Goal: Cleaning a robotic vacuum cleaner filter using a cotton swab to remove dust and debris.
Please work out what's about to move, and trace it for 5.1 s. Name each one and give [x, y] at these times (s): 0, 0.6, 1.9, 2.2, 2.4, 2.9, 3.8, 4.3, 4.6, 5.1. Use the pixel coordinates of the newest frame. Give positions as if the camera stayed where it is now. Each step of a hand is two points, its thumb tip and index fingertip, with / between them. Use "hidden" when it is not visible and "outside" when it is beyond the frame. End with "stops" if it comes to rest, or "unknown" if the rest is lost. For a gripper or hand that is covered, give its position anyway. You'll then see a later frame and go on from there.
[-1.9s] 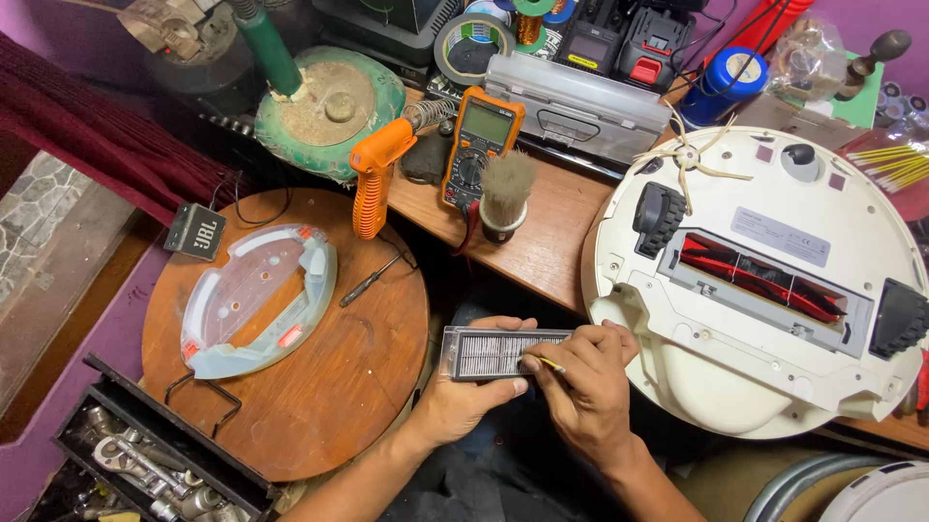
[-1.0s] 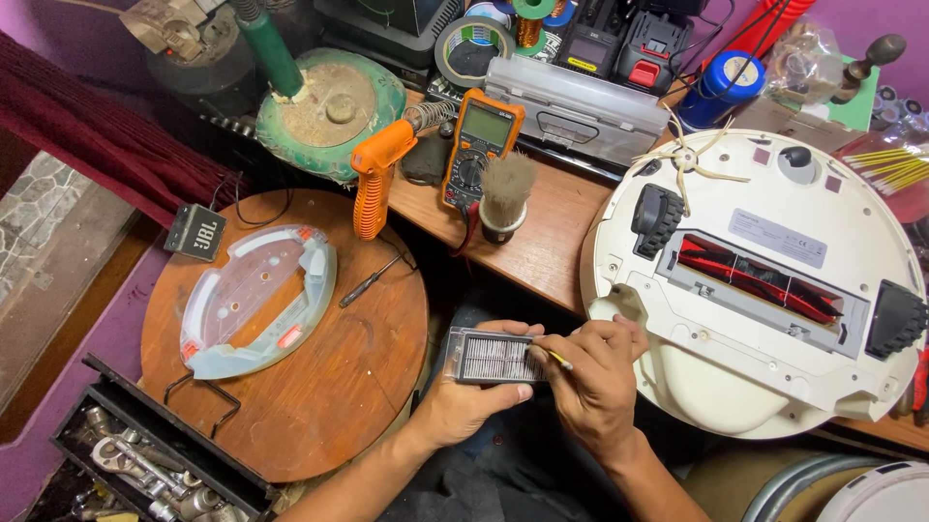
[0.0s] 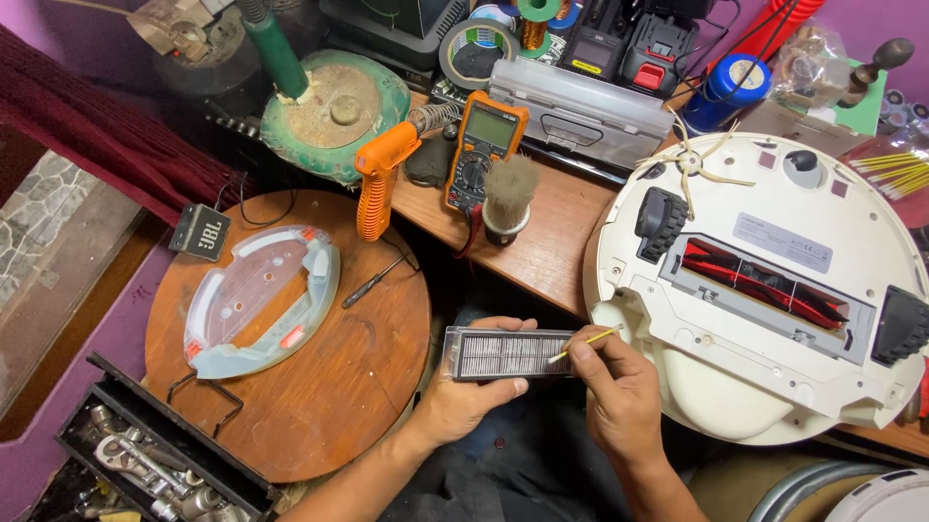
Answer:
rectangular pleated vacuum filter: [514, 354] [477, 337] [595, 363] [757, 346] [859, 282] [836, 209] [644, 273] [628, 285] [627, 285] [654, 302]
yellow cotton swab: [581, 345] [537, 262] [550, 248] stops
clear bag of yellow cotton swabs: [891, 173] [891, 173] [891, 173] [891, 173] [891, 173] [865, 163] outside [716, 338] [653, 362] [546, 399]
left hand: [526, 384]/[519, 326] [489, 363]/[478, 311] [607, 404]/[604, 327] [775, 402]/[787, 307] [899, 332]/[922, 243] [885, 216]/[859, 196] [623, 268]/[641, 257] [615, 294]/[592, 283] [596, 293]/[557, 254] [550, 381]/[553, 381]
right hand: [580, 344]/[568, 357] [521, 281]/[538, 285] unknown

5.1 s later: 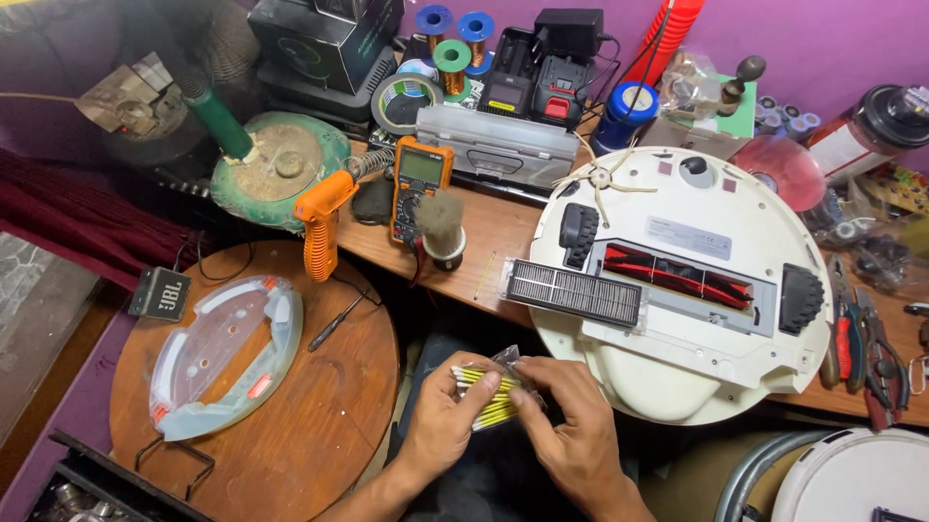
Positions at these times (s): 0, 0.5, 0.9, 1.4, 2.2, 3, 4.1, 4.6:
clear bag of yellow cotton swabs: [491, 393] [495, 390] [495, 383] [494, 391] [493, 368] [494, 379] [589, 375] [778, 227]
yellow cotton swab: hidden hidden hidden hidden [502, 370] [545, 383] [607, 343] [705, 192]
left hand: [495, 377]/[499, 377] [487, 378]/[496, 374] [487, 372]/[486, 362] [494, 384]/[493, 370] [486, 379]/[461, 363] [468, 348]/[477, 345] [586, 331]/[584, 327] [736, 193]/[713, 195]
right hand: [513, 394]/[518, 369] [544, 376]/[535, 365] [548, 382]/[526, 376] [526, 385]/[525, 392] [525, 394]/[525, 384] [564, 400]/[571, 393] [615, 365]/[624, 351] [814, 230]/[819, 206]

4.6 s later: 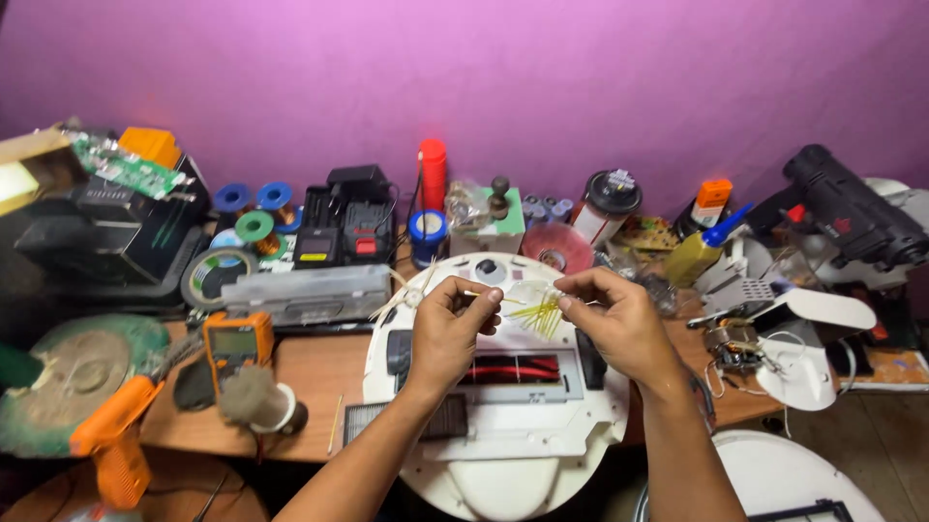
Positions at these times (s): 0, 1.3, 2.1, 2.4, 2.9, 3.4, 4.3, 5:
rectangular pleated vacuum filter: [404, 421] [404, 421] [404, 421] [404, 421] [405, 413] [361, 519] outside outside
clear bag of yellow cotton swabs: [537, 307] [551, 237] [563, 239] stops
yellow cotton swab: [479, 294] hidden [535, 245] [484, 304] [405, 368] [356, 477] [361, 518] outside
left hand: [498, 290]/[489, 293] [541, 226]/[531, 237] [534, 232]/[521, 244] [463, 276]/[467, 309] [335, 490]/[360, 445] outside/[358, 478] outside/[350, 494] outside/[363, 491]
right hand: [561, 302]/[557, 283] [573, 227]/[562, 225] [544, 252]/[530, 227] [504, 320]/[490, 287] [429, 439]/[401, 388] outside/[347, 501] outside/[367, 515] outside

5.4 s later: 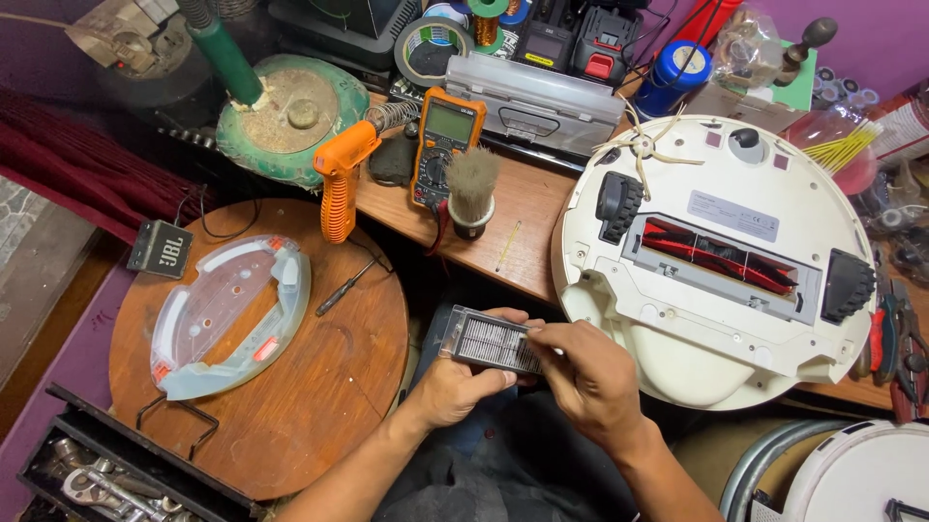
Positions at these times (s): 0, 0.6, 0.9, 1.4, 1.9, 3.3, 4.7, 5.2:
left hand: [515, 376]/[523, 317] [513, 364]/[514, 309] [513, 366]/[515, 311] [515, 368]/[517, 312] [515, 369]/[518, 311] [519, 375]/[520, 317] [522, 366]/[503, 310] [517, 372]/[498, 315]
right hand: [536, 347]/[534, 339] [526, 374]/[521, 364] [526, 371]/[523, 361] [528, 366]/[523, 357] [533, 361]/[532, 349] [534, 367]/[530, 355] [521, 368]/[524, 356] [526, 382]/[525, 367]

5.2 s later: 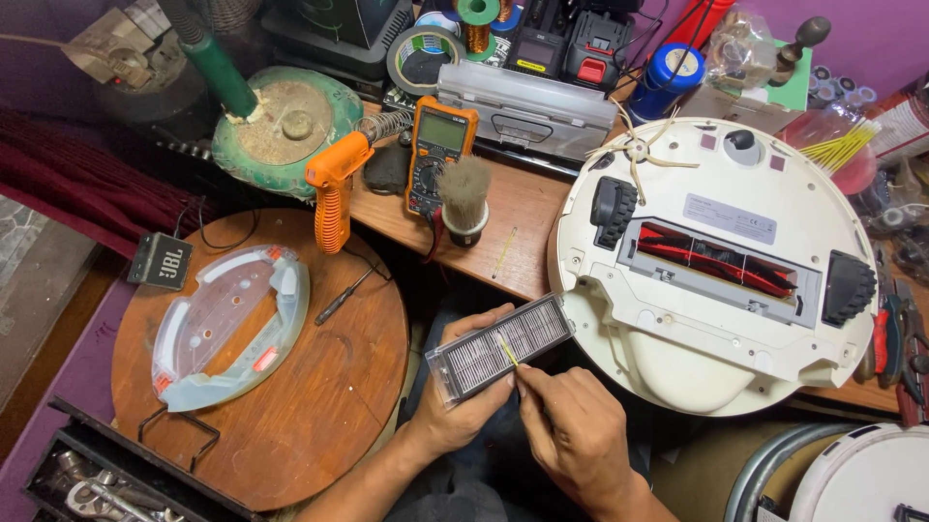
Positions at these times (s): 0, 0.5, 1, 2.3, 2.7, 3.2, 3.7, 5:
rectangular pleated vacuum filter: [501, 348] [498, 344] [506, 354] [506, 349] [505, 347] [505, 346] [501, 342] [474, 322]
yellow cotton swab: [511, 354] [509, 350] [523, 360] [528, 360] [529, 357] [529, 358] [513, 356] [486, 333]
left hand: [512, 375]/[493, 318] [509, 370]/[490, 318] [515, 384]/[508, 327] [513, 377]/[507, 322] [512, 377]/[506, 320] [511, 375]/[504, 317] [508, 370]/[502, 315] [479, 351]/[476, 295]
right hand: [521, 385]/[520, 370] [530, 379]/[521, 351] [542, 362]/[529, 341] [527, 367]/[521, 360] [530, 362]/[527, 352] [528, 363]/[526, 351] [515, 364]/[510, 352] [483, 341]/[481, 326]

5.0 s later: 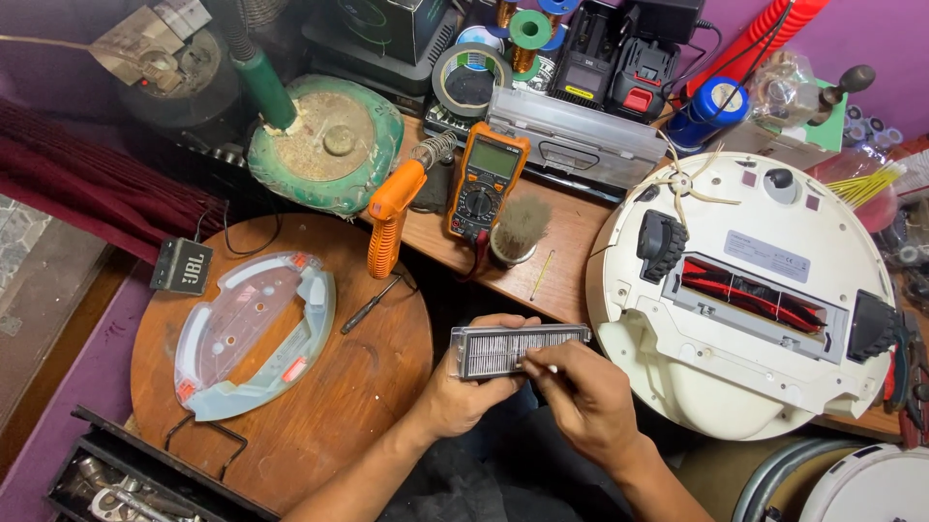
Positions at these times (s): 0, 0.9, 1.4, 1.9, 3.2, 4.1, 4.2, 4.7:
rectangular pleated vacuum filter: [520, 351] [515, 333] [511, 331] [509, 326] [506, 314] [512, 321] [513, 320] [535, 337]
yellow cotton swab: [534, 364] [526, 366] [512, 334] [533, 351] [507, 314] [516, 336] [545, 359] [561, 339]
left hand: [524, 380]/[523, 324] [515, 362]/[508, 307] [510, 361]/[506, 305] [514, 356]/[508, 299] [512, 342]/[501, 287] [516, 349]/[509, 294] [517, 349]/[509, 294] [538, 368]/[533, 307]
right hand: [530, 372]/[530, 358] [527, 389]/[519, 368] [520, 371]/[517, 342] [541, 357]/[530, 350] [509, 344]/[512, 317] [530, 356]/[524, 343] [550, 358]/[540, 358] [563, 344]/[559, 330]

